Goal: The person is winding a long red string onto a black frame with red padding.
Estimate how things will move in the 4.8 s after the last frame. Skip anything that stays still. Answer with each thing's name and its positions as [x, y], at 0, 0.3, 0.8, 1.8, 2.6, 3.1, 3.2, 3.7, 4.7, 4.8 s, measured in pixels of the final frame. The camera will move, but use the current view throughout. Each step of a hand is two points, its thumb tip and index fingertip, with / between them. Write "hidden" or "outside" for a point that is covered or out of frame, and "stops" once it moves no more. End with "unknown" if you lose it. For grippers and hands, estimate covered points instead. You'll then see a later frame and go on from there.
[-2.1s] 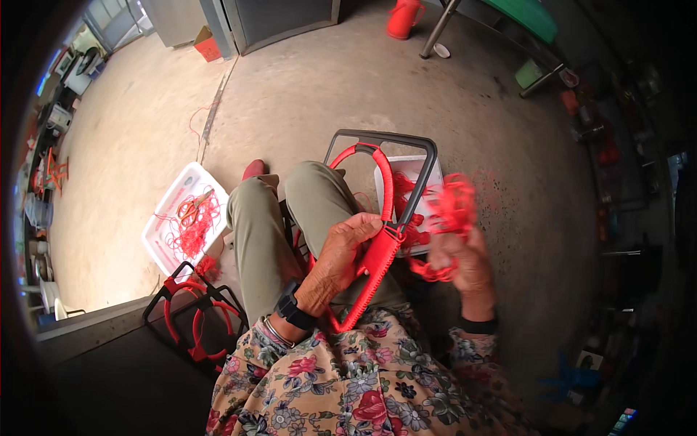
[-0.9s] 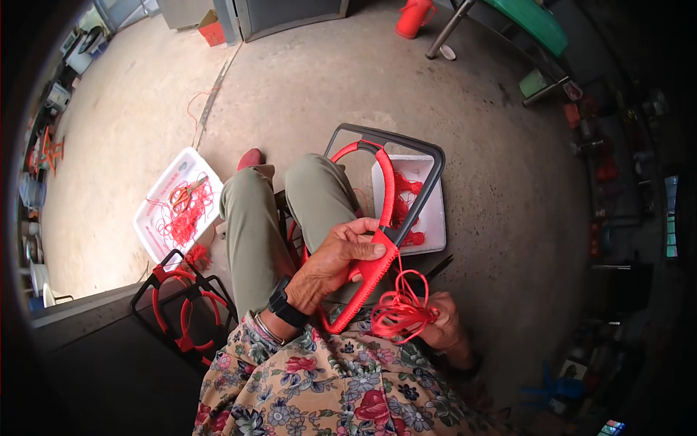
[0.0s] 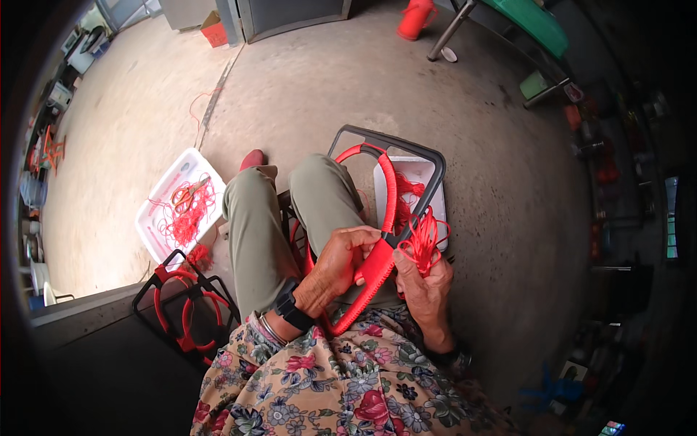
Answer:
black frame with red padding: [383, 229] [383, 227] [392, 197] stops
bundle of red string: [421, 245] [434, 236] [492, 248] [591, 209] [550, 204] [545, 217] [543, 220] [489, 213] [494, 219] [492, 219]
left hand: [373, 233]/[383, 239] [374, 229]/[384, 235] [446, 266]/[448, 250] [449, 242]/[441, 235] [427, 245]/[424, 241] [428, 240]/[426, 227] [455, 237]/[454, 213] [500, 238]/[491, 235] [476, 254]/[479, 234] [465, 248]/[476, 233]
right hand: [396, 256]/[400, 256] [437, 240]/[424, 255] [515, 246]/[488, 213] [600, 221]/[587, 194] [560, 210]/[554, 192] [555, 227]/[545, 204] [553, 237]/[543, 209] [518, 222]/[507, 205] [499, 240]/[490, 209] [491, 245]/[487, 208]

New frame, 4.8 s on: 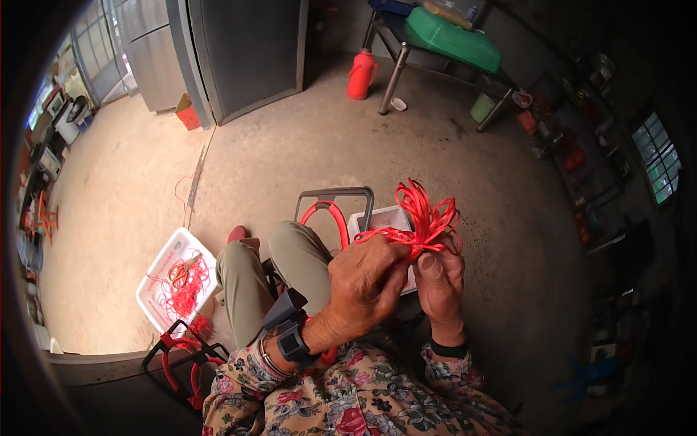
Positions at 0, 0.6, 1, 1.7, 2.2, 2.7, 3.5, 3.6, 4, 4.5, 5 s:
bundle of red string: [420, 234] [409, 236] [402, 238] [406, 245] [408, 252] [431, 237] [507, 239] [506, 237] [503, 235] [500, 238] [522, 232]
left hand: [404, 265]/[406, 250] [402, 247]/[396, 234] [395, 237]/[388, 234] [397, 246]/[397, 251] [403, 249]/[399, 255] [394, 240]/[389, 237] [394, 289]/[393, 286] [393, 291]/[392, 288] [380, 302]/[380, 296] [357, 310]/[358, 306] [333, 317]/[342, 316]
right hand: [425, 256]/[417, 228] [419, 241]/[404, 231] [406, 250]/[397, 241] [413, 254]/[400, 243] [422, 255]/[398, 259] [435, 248]/[435, 232] [526, 233]/[518, 223] [522, 234]/[514, 223] [520, 234]/[509, 222] [518, 230]/[508, 218] [540, 231]/[530, 218]

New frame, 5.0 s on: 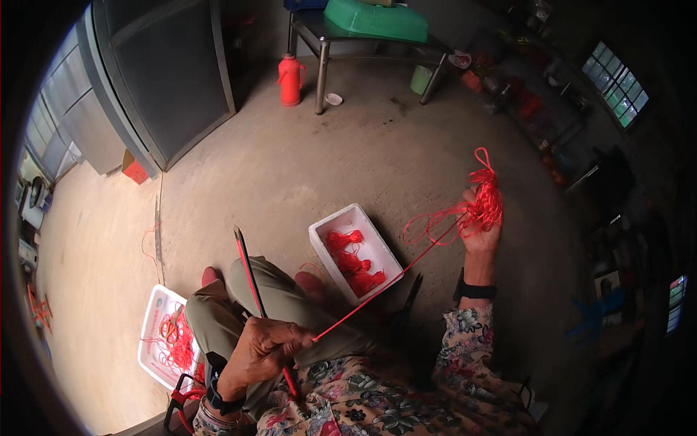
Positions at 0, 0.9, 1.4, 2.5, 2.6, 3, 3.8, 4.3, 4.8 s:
bundle of red string: [482, 201] [436, 202] [367, 228] [368, 231] [369, 234] [360, 250] [369, 244] [363, 258] [361, 270]
left hand: [301, 344]/[308, 341] [348, 277]/[343, 259] [364, 237]/[364, 232] [358, 233]/[371, 239] [359, 234]/[370, 240] [367, 242]/[377, 247] [359, 245]/[365, 256] [354, 251]/[371, 258] [364, 256]/[371, 269]
right hand: [502, 195]/[487, 184] [452, 204]/[433, 198] [379, 223]/[371, 227] [376, 246]/[381, 231] [377, 246]/[382, 231] [395, 226]/[390, 227] [398, 237]/[393, 240] [394, 234]/[389, 234] [376, 248]/[378, 239]

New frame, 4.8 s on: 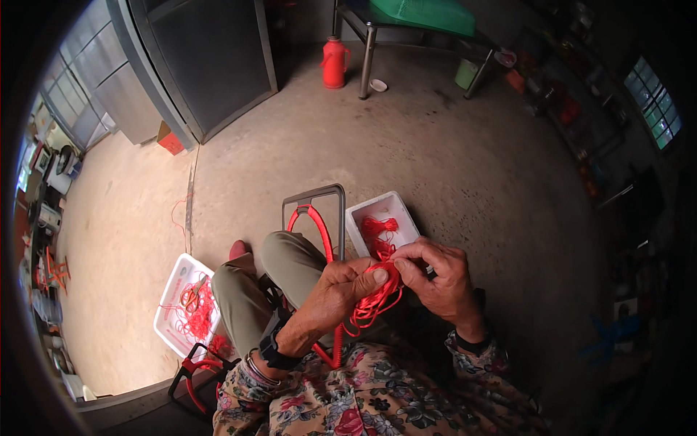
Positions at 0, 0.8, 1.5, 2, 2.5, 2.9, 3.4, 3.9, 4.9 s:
bundle of red string: [379, 286] [378, 250] [407, 231] [429, 227] [432, 220] [426, 237] [431, 236] [428, 228] [547, 200]
left hand: [384, 272]/[389, 284] [375, 273]/[376, 268] [370, 276]/[374, 252] [385, 289]/[381, 277] [400, 262]/[388, 246] [387, 254]/[390, 247] [404, 290]/[401, 282] [403, 293]/[405, 274] [380, 293]/[389, 268]
right hand: [397, 266]/[400, 257] [407, 240]/[405, 241] [430, 220]/[402, 209] [442, 219]/[421, 216] [433, 231]/[417, 215] [441, 235]/[424, 222] [444, 234]/[421, 226] [442, 217]/[427, 222] [569, 181]/[561, 186]

